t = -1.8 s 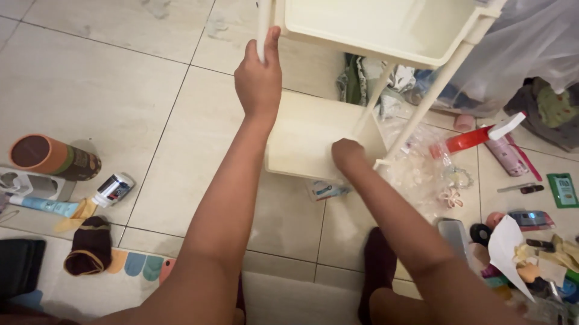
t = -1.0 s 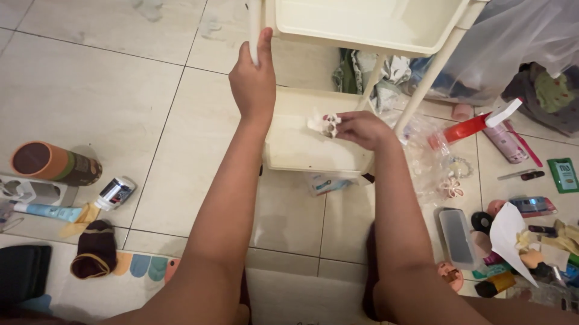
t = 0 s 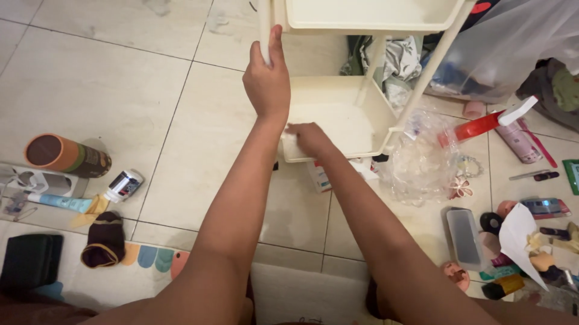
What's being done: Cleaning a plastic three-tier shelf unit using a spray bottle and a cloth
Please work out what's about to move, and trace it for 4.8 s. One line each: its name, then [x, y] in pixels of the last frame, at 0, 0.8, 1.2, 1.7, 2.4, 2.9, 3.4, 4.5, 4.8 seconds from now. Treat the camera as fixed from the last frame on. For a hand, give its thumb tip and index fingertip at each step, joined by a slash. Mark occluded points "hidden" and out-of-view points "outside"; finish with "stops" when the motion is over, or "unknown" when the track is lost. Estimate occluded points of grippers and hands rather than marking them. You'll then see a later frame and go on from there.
cream plastic three-tier shelf unit: [353, 41] [351, 34] [359, 36] [358, 37] [361, 39] [351, 35] [344, 38] [326, 30] [338, 22]
crumpled soiled white tissue: [288, 133] [338, 130] [294, 151] [305, 136] [320, 115] [346, 114] [322, 104] [328, 134] [349, 122]
left hand: [279, 35]/[276, 56] [283, 26]/[280, 47] [291, 33]/[284, 59] [290, 34]/[280, 54] [290, 31]/[284, 54] [279, 28]/[270, 52] [272, 26]/[268, 49] [268, 13]/[269, 32] [270, 11]/[270, 41]
right hand: [306, 136]/[290, 127] [340, 132]/[337, 125] [301, 152]/[295, 148] [363, 127]/[363, 129] [328, 120]/[321, 110] [353, 113]/[349, 105] [326, 110]/[320, 102] [342, 132]/[325, 134] [364, 113]/[363, 115]

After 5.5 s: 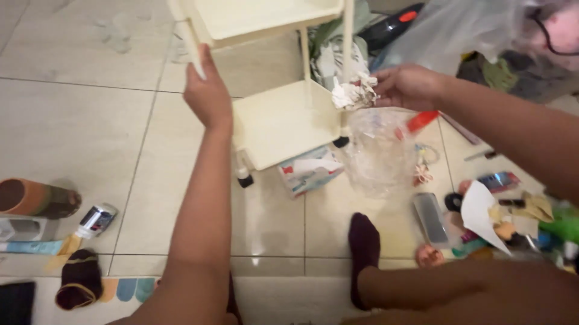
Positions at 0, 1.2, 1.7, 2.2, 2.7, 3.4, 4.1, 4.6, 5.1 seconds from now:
cream plastic three-tier shelf unit: [276, 54] [276, 66] [277, 59] [274, 51] [277, 43] [282, 50] [293, 51] [291, 47] [287, 53]
crumpled soiled white tissue: [353, 92] hidden [375, 145] stops
white tissue sheet: [312, 165] [332, 163] [337, 130] [348, 118] [316, 97] [315, 106] [334, 152] [253, 164] [257, 157]
left hand: [206, 48]/[208, 62] [195, 49]/[205, 61] [205, 55]/[214, 72] [209, 54]/[216, 78] [216, 58]/[220, 84] [221, 68]/[222, 83] [223, 65]/[223, 79] [219, 55]/[225, 76] [220, 55]/[225, 77]
right hand: [375, 88]/[360, 85] [350, 169]/[344, 153] [366, 114]/[357, 117] [321, 101]/[325, 91] [308, 114]/[311, 104] [308, 116]/[310, 113] [306, 143]/[308, 147] [260, 159]/[266, 167] [259, 142]/[254, 149]

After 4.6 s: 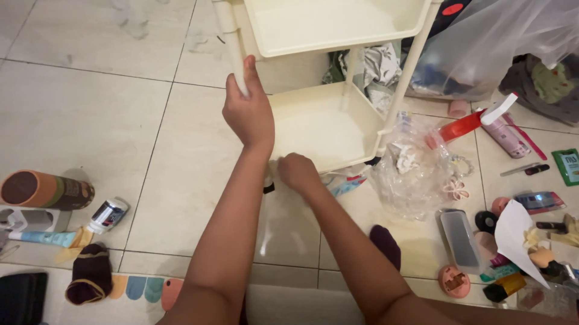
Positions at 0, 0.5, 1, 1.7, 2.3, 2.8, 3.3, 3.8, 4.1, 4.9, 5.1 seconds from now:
cream plastic three-tier shelf unit: [330, 54] [326, 59] [327, 64] [335, 63] [330, 53] [333, 56] [334, 52] [334, 51] [333, 50] [336, 49] [344, 51]
white tissue sheet: [274, 168] [279, 163] [272, 161] [279, 160] [282, 156] [279, 133] [276, 112] hidden hidden [352, 103] [353, 98]
left hand: [252, 61]/[255, 82] [252, 60]/[255, 82] [254, 61]/[256, 83] [255, 67]/[256, 82] [256, 52]/[264, 76] [257, 51]/[264, 72] [255, 55]/[266, 70] [255, 53]/[264, 67] [255, 56]/[265, 73] [262, 61]/[261, 76] [263, 68]/[262, 80]
right hand: [282, 164]/[288, 172] [284, 148]/[277, 155] [272, 161]/[270, 157] [280, 144]/[279, 152] [283, 150]/[282, 148] [274, 168]/[271, 161] [260, 128]/[260, 124] [261, 117]/[263, 116] [260, 113]/[263, 115] [340, 120]/[339, 113] [346, 115]/[346, 104]

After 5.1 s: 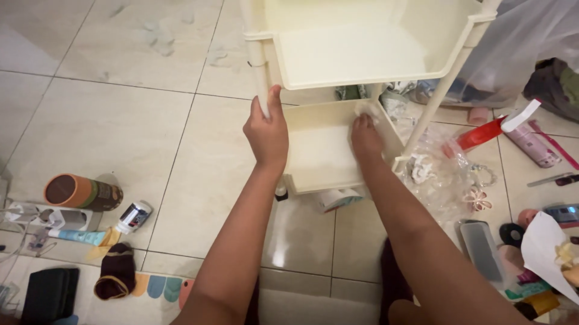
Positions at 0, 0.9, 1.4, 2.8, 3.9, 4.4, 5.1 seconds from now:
cream plastic three-tier shelf unit: [353, 72] [356, 66] [349, 63] [341, 63] [342, 57] [294, 40] [274, 34]
white tissue sheet: [365, 114] [373, 138] [378, 153] [285, 177] [361, 184] [427, 86] [417, 148]
left hand: [277, 89]/[276, 100] [277, 83]/[279, 102] [273, 80]/[269, 91] [261, 82]/[261, 102] [255, 75]/[255, 89] [213, 65]/[220, 93] [202, 47]/[213, 78]
right hand: [358, 129]/[358, 120] [270, 156]/[270, 143] [362, 169]/[364, 168] [282, 184]/[276, 178] [359, 183]/[368, 182] [439, 54]/[417, 57] [365, 164]/[372, 150]

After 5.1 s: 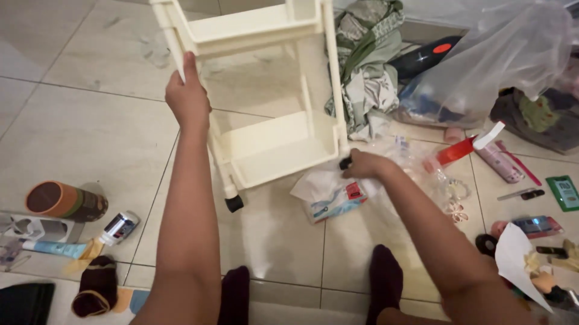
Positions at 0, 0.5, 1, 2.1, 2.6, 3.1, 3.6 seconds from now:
cream plastic three-tier shelf unit: [258, 45] [233, 52] [241, 54] [234, 38] outside outside outside
white tissue sheet: [387, 154] [385, 181] [385, 181] hidden hidden hidden hidden
white tissue sheet: [315, 185] [312, 184] [325, 178] [379, 120] outside outside outside
left hand: [190, 52]/[200, 82] [165, 54]/[183, 79] [180, 76]/[189, 91] [158, 35]/[85, 25] outside outside [234, 26]/outside
right hand: [344, 171]/[351, 158] [325, 182]/[330, 175] [328, 173]/[339, 159] [389, 107]/[393, 93] outside outside outside

